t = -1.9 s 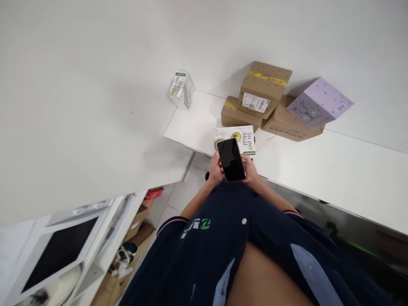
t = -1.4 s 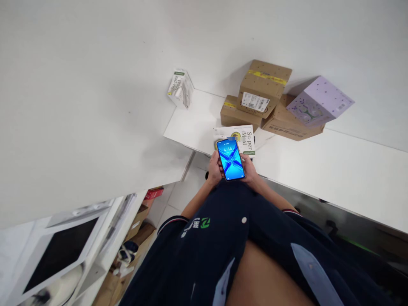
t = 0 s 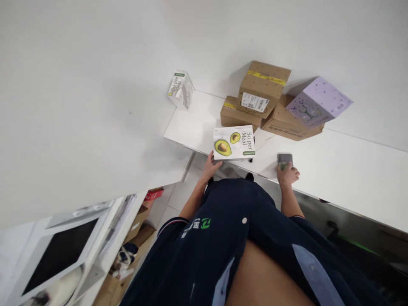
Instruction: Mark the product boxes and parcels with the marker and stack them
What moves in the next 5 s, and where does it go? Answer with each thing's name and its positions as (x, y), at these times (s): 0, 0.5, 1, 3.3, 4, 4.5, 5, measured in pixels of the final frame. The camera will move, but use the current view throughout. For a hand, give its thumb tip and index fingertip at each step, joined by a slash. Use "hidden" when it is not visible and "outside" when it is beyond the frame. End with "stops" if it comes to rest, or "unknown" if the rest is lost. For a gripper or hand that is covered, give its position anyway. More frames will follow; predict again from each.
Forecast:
white avocado Super Meal box: (233, 143) (227, 140) (208, 136) (194, 93) stops
small cardboard parcel with yellow tape and label: (263, 87) (263, 87) (263, 87) (249, 104) (230, 148) stops
left hand: (223, 162)/(214, 151) (218, 162)/(212, 154) (214, 161)/(196, 147) (217, 116)/(216, 110) (212, 147)/(208, 143) unknown
right hand: (278, 167)/(288, 163) (245, 155)/(244, 143) (222, 135)/(226, 127) (260, 125)/(259, 120) (247, 157)/(247, 165) (234, 159)/(239, 156) (236, 155)/(239, 154)

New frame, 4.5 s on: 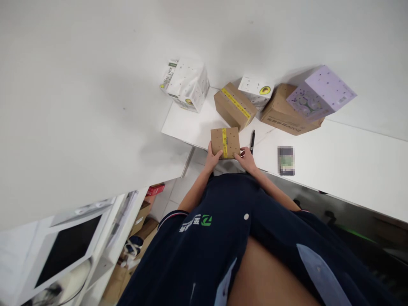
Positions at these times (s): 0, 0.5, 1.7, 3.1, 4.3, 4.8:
black marker: (252, 141) (252, 141) (252, 141) (252, 140) (233, 136) (233, 137)
right hand: (233, 154)/(239, 151) (235, 149)/(239, 149) (244, 150)/(239, 149) (249, 146)/(250, 139) (225, 133)/(223, 131) (224, 135)/(225, 136)

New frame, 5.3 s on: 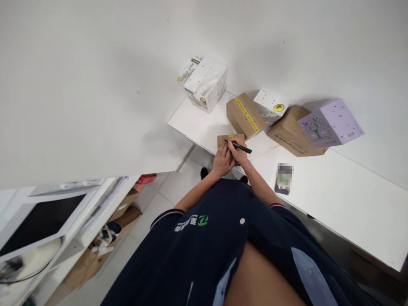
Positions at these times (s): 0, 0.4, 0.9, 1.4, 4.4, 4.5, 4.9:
smartphone: (284, 178) (284, 178) (284, 178) (283, 176) (231, 161) (237, 160) (279, 168)
black marker: (239, 146) (261, 146) (253, 150) (251, 145) stops
right hand: (230, 141)/(230, 143) (251, 140)/(250, 144) (250, 153)/(253, 154) (271, 176)/(290, 174) (238, 153)/(225, 154) (245, 154)/(232, 154) (273, 171)/(281, 167)

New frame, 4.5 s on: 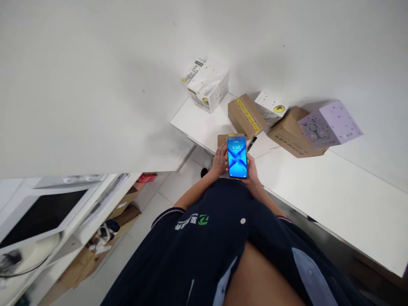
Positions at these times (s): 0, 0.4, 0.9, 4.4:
smartphone: (237, 157) (279, 168) (280, 175) (280, 179)
small cardboard parcel with yellow tape and label: (225, 141) (231, 147) (232, 143) (185, 106)
oblong cardboard parcel with yellow tape: (246, 116) (246, 116) (246, 116) (229, 144)
left hand: (231, 158)/(231, 150) (235, 159)/(233, 148) (241, 163)/(235, 147) (212, 147)/(212, 142)
right hand: (245, 153)/(233, 153) (273, 172)/(280, 168) (273, 177)/(282, 175) (244, 151)/(241, 147)

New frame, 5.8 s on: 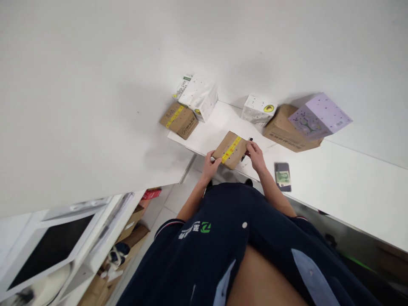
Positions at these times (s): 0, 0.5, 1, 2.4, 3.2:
black marker: (250, 141) (250, 141) (250, 141) (250, 148) (236, 154)
right hand: (248, 144)/(245, 143) (252, 148)/(248, 144) (245, 153)/(240, 156) (241, 144)/(240, 143) (228, 151)/(227, 150)

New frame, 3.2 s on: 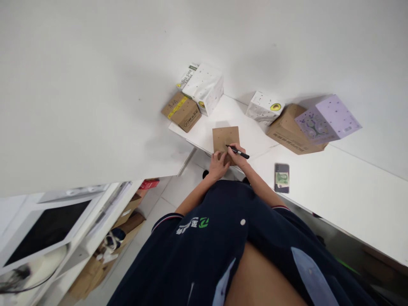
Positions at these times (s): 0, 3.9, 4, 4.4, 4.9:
smartphone: (282, 178) (233, 154) (240, 153) (281, 166) (287, 175)
oblong cardboard parcel with yellow tape: (226, 144) (225, 134) (225, 139) (228, 143) (228, 142)
black marker: (238, 151) (251, 136) stops
right hand: (229, 147)/(229, 147) (239, 147)/(226, 149) (246, 147)/(234, 148) (275, 168)/(286, 166) (278, 174)/(290, 172)

